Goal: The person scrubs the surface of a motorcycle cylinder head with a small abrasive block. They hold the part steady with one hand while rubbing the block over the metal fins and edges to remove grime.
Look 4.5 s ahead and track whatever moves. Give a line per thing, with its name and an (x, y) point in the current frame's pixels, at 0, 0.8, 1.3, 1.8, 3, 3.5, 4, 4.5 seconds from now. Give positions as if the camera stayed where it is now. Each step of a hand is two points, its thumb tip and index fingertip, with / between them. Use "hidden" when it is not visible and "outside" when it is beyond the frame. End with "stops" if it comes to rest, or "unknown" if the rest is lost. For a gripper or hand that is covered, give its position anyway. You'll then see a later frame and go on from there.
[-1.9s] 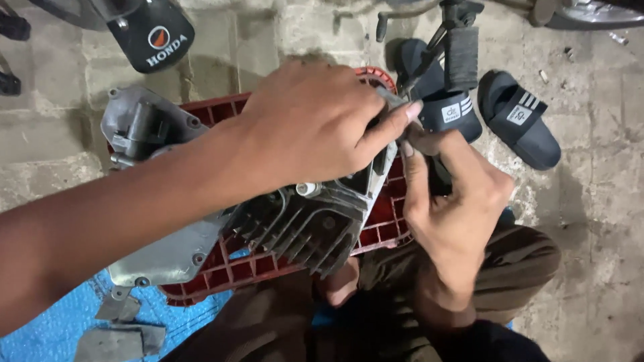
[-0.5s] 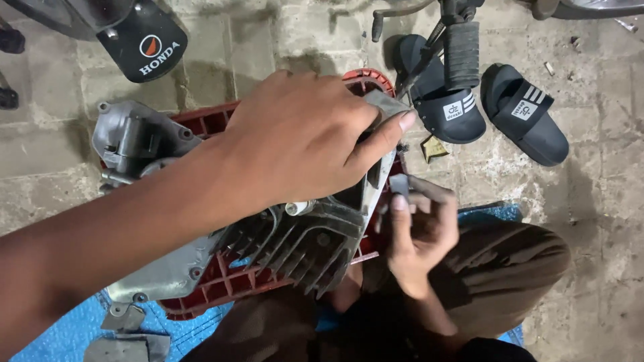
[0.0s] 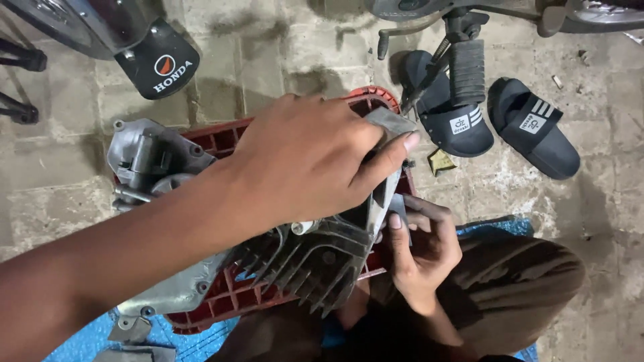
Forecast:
small grey abrasive block: (396, 205) (393, 207) (395, 208) (397, 206) (406, 206) (412, 214) (411, 215) (399, 217)
left hand: (403, 140)/(357, 162) (399, 135)/(338, 164) (398, 134)/(339, 165) (398, 134)/(342, 166) (401, 135)/(337, 166) (402, 133)/(339, 160) (401, 131)/(340, 161) (403, 131)/(348, 156)
right hand: (394, 218)/(410, 199) (389, 218)/(401, 205) (392, 219)/(399, 209) (395, 218)/(399, 207) (401, 216)/(407, 204) (405, 219)/(413, 216) (402, 217)/(409, 212) (392, 219)/(399, 216)

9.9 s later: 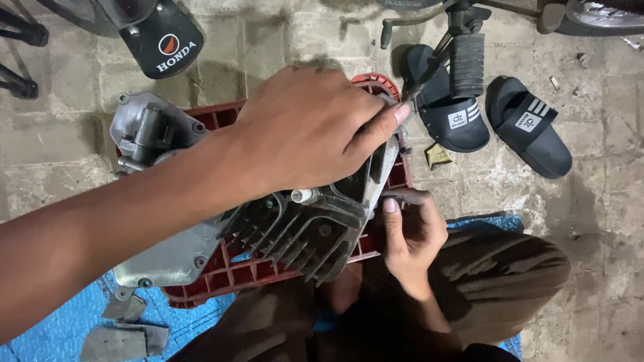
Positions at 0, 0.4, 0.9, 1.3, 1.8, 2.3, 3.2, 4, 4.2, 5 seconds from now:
small grey abrasive block: (392, 197) (391, 197) (393, 196) (397, 204) hidden hidden (406, 198) (404, 194) (405, 192) (412, 190)
left hand: (394, 108)/(343, 138) (395, 108)/(342, 141) (393, 107)/(341, 139) (394, 108)/(341, 138) (397, 108)/(339, 137) (396, 109)/(340, 136) (398, 107)/(345, 134) (405, 118)/(355, 128) (401, 112)/(346, 131) (400, 113)/(351, 128)
right hand: (387, 203)/(390, 198) (387, 202)/(390, 195) (389, 202)/(391, 196) (401, 219)/(394, 200) (401, 219)/(399, 230) (400, 241)/(405, 258) (400, 204)/(406, 194) (408, 202)/(399, 193) (407, 201)/(400, 194) (407, 197)/(412, 193)

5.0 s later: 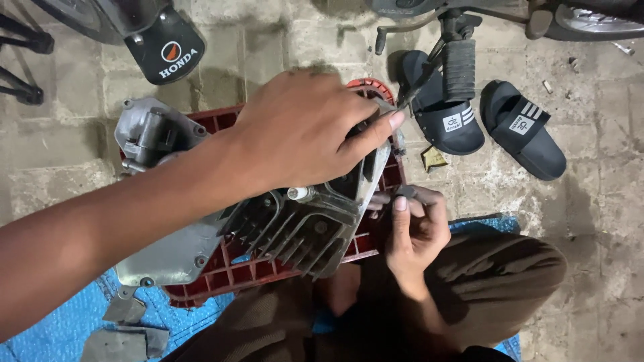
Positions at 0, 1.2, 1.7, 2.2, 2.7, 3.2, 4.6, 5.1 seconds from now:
small grey abrasive block: (404, 192) (389, 196) (388, 198) (392, 196) (390, 196) (424, 169) (421, 167) (397, 146)
left hand: (388, 119)/(342, 134) (390, 117)/(347, 131) (390, 121)/(332, 141) (393, 118)/(325, 144) (391, 116)/(336, 139) (385, 117)/(339, 139) (389, 117)/(347, 130) (392, 114)/(346, 129)
right hand: (399, 199)/(404, 195) (390, 203)/(393, 200) (386, 204)/(389, 201) (389, 204)/(391, 199) (387, 201)/(391, 200) (425, 171)/(423, 169) (419, 170)/(423, 157) (399, 156)/(407, 148)

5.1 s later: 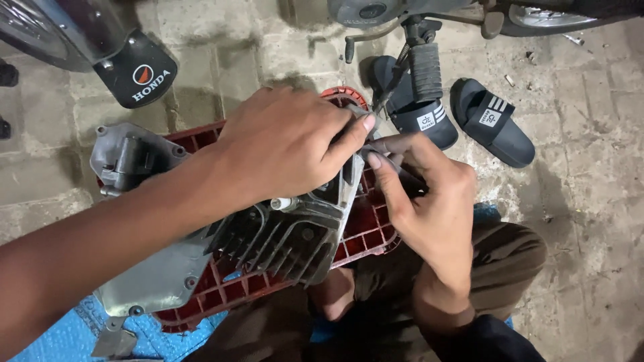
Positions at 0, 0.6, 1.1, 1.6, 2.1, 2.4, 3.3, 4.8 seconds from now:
small grey abrasive block: (371, 153) (371, 154) (371, 157) (368, 156) (366, 157) (367, 159) (364, 172) (368, 165)
right hand: (375, 162)/(381, 153) (376, 161)/(383, 166) (375, 162)/(380, 167) (373, 164)/(378, 168) (371, 164)/(372, 172) (373, 166)/(374, 170) (371, 173)/(373, 182) (371, 172)/(372, 181)

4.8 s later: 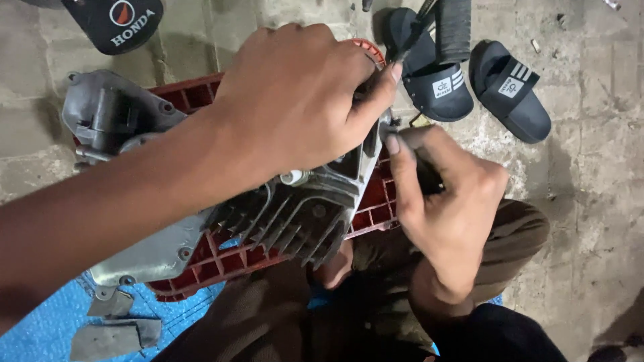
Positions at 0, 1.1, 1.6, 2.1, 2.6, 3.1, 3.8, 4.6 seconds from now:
small grey abrasive block: (390, 135) (389, 150) (389, 150) (386, 150) (388, 141) (384, 153) (390, 140) (388, 143)
left hand: (386, 74)/(335, 93) (385, 68)/(338, 88) (385, 78)/(340, 91) (385, 68)/(349, 83) (384, 76)/(346, 83) (383, 72)/(345, 83) (386, 78)/(328, 101) (386, 75)/(333, 99)
right hand: (394, 143)/(394, 154) (391, 155)/(397, 162) (390, 157)/(393, 165) (389, 160)/(391, 164) (392, 146)/(396, 157) (390, 155)/(390, 164) stops

